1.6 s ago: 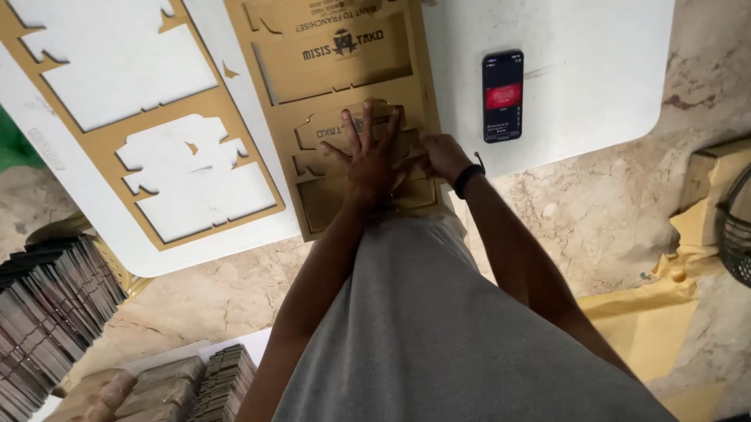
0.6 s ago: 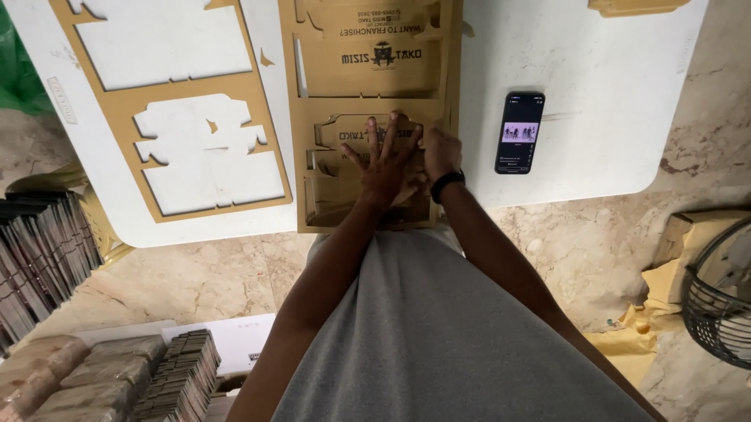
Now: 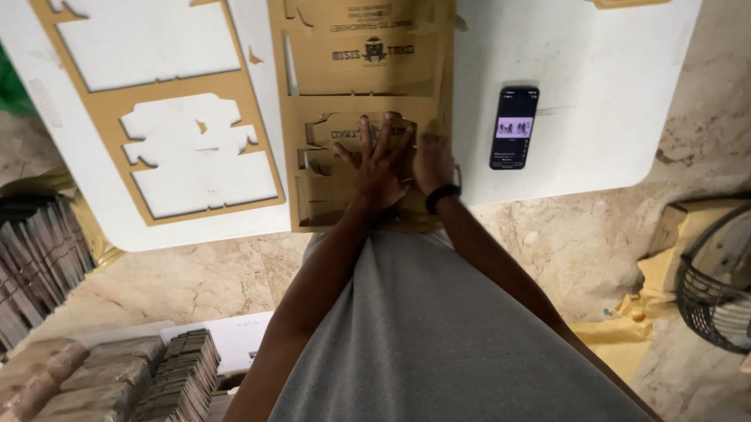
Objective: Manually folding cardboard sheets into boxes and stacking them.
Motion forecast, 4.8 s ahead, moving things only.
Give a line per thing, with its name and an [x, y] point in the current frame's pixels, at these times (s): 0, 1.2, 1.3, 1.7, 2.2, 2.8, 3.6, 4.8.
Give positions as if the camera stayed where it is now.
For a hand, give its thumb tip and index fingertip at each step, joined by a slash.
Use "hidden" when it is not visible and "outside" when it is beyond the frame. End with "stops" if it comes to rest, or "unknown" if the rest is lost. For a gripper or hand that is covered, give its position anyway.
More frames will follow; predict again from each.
brown cardboard cut-out frame: [366, 103] [367, 106] [366, 105] [370, 102] [372, 93] [366, 97] [425, 105] [167, 164]
left hand: [407, 185]/[412, 128] [411, 183]/[412, 127] [409, 184]/[411, 127] [409, 185]/[412, 127] [328, 126]/[307, 74] [322, 125]/[305, 94] [395, 152]/[395, 108] [52, 239]/outside
right hand: [417, 158]/[423, 148] [430, 134]/[418, 149] [425, 130]/[416, 145] [432, 120]/[433, 134] [434, 99]/[426, 131] [436, 117]/[446, 119] [432, 172]/[429, 163] [264, 176]/[264, 122]

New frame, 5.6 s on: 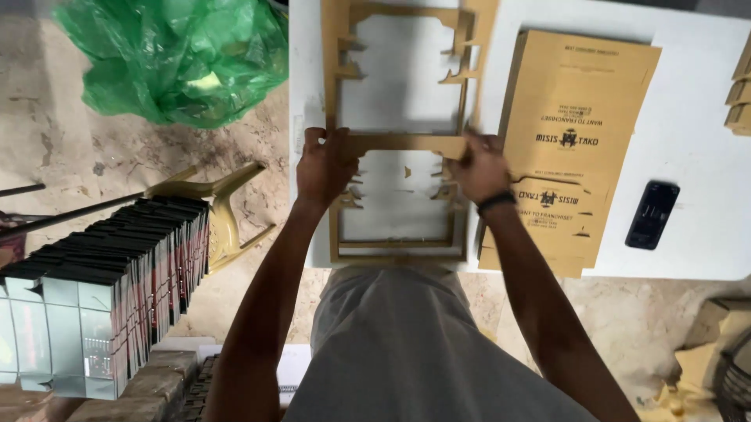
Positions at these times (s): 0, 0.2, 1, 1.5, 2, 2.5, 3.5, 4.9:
bunch of die-cut box blanks: [544, 223] [544, 223] [544, 223] [544, 223] [536, 225] [547, 226] [731, 300] outside
left hand: [350, 164]/[345, 133] [346, 163]/[342, 136] [341, 155]/[341, 136] [349, 158]/[341, 132] [460, 235]/[464, 225] [519, 242]/[485, 233] [713, 320]/[743, 314] [527, 258]/[488, 251]
right hand: [452, 163]/[463, 134] [436, 163]/[449, 135] [441, 157]/[451, 136] [441, 154]/[460, 128] [568, 255]/[588, 250] [561, 264]/[582, 256] [702, 294]/[705, 265] outside

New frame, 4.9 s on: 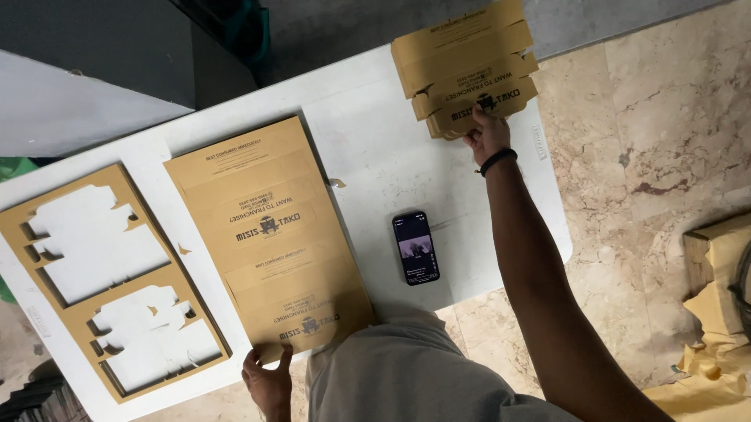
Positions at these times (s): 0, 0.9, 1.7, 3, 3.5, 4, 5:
bunch of die-cut box blanks: [469, 76] [468, 72] [463, 128] stops
bunch of printed cardboard sheets: [271, 237] [271, 237] [271, 237] [271, 238] [274, 228] [269, 192] [273, 229]
left hand: [289, 347]/[254, 352] [289, 345]/[255, 353] [264, 356]/[255, 352] [224, 362]/[231, 351] [197, 333]/[207, 322] [220, 261]/[216, 265] [182, 319]/[231, 320]
right hand: [472, 107]/[483, 109] [490, 124]/[489, 152] [387, 267]/[387, 260] [392, 295]/[386, 283] [329, 263]/[333, 255] [316, 219]/[327, 218] [358, 265]/[342, 267]

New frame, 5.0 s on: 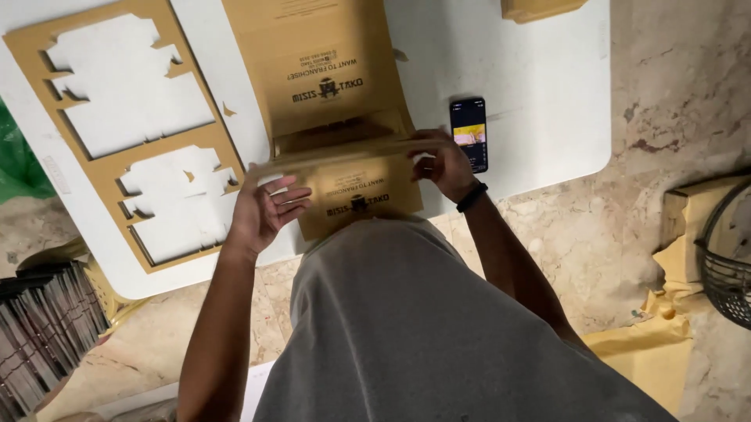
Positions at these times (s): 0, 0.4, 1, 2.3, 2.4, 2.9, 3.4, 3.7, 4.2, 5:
bunch of printed cardboard sheets: [330, 103] [337, 111] [339, 114] [337, 115] [338, 116] [338, 115] [335, 117] [340, 115] stops
left hand: [254, 162]/[294, 179] [297, 205]/[302, 200] [310, 205]/[303, 208] [303, 196]/[300, 203] [303, 200]/[302, 205] [308, 204]/[297, 202] [309, 224]/[299, 232] [329, 212]/[319, 217] [316, 206]/[302, 206] [300, 199]/[291, 197]
right hand: [439, 127]/[414, 135] [420, 176]/[417, 162] [311, 198]/[324, 215] [299, 187]/[312, 212] [305, 200]/[318, 220] [299, 211]/[320, 217] [328, 216]/[338, 222] [329, 210]/[340, 218] [333, 214]/[341, 224] [322, 216]/[335, 223]

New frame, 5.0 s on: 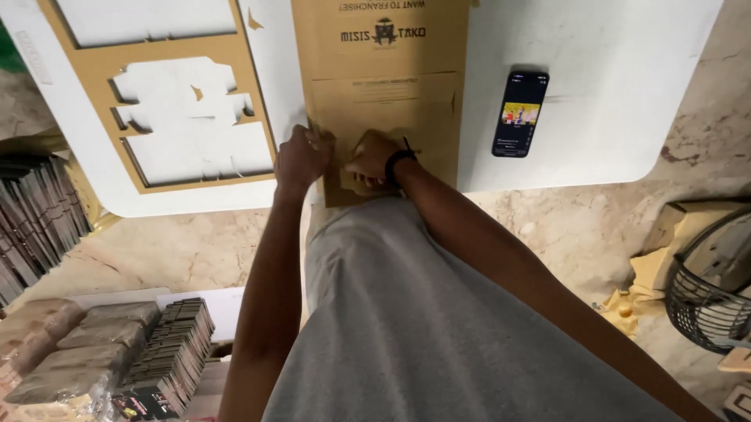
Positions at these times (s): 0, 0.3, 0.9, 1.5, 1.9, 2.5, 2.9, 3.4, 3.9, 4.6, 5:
left hand: [322, 146]/[311, 141] [321, 146]/[315, 140] [337, 148]/[319, 138] [334, 148]/[325, 151] [331, 134]/[328, 154] [333, 132]/[324, 130] [370, 112]/[360, 125] [343, 161]/[318, 148] [370, 171]/[351, 150] [433, 120]/[402, 56] [446, 148]/[409, 85]
right hand: [344, 171]/[357, 181] [338, 150]/[351, 170] [344, 149]/[346, 162] [344, 143]/[348, 157] [343, 154]/[350, 165] [341, 140]/[346, 154] [354, 133]/[360, 147] [331, 156]/[347, 162] [453, 155]/[466, 159] [439, 139]/[432, 162] [448, 148]/[448, 148]

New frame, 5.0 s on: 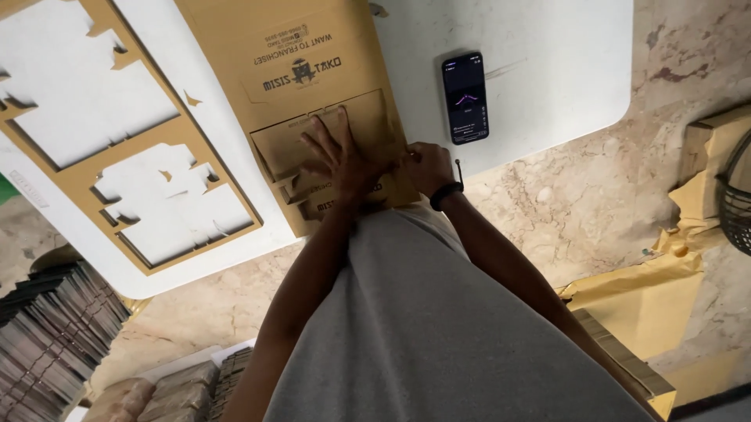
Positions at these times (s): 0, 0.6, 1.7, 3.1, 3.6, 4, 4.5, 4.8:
bunch of printed cardboard sheets: [307, 87] [309, 86] [310, 89] [310, 87] [310, 84] [310, 87] [318, 87] [339, 95]
left hand: [397, 154]/[339, 109] [382, 146]/[339, 105] [385, 168]/[357, 109] [377, 185]/[355, 113] [374, 182]/[356, 118] [359, 205]/[358, 200] [360, 195]/[352, 183] [332, 155]/[323, 147]
right hand: [405, 152]/[407, 151] [382, 146]/[406, 153] [390, 155]/[397, 165] [388, 134]/[386, 148] [384, 139]/[386, 147] [408, 145]/[407, 149] [371, 197]/[375, 199] [404, 208]/[411, 193]

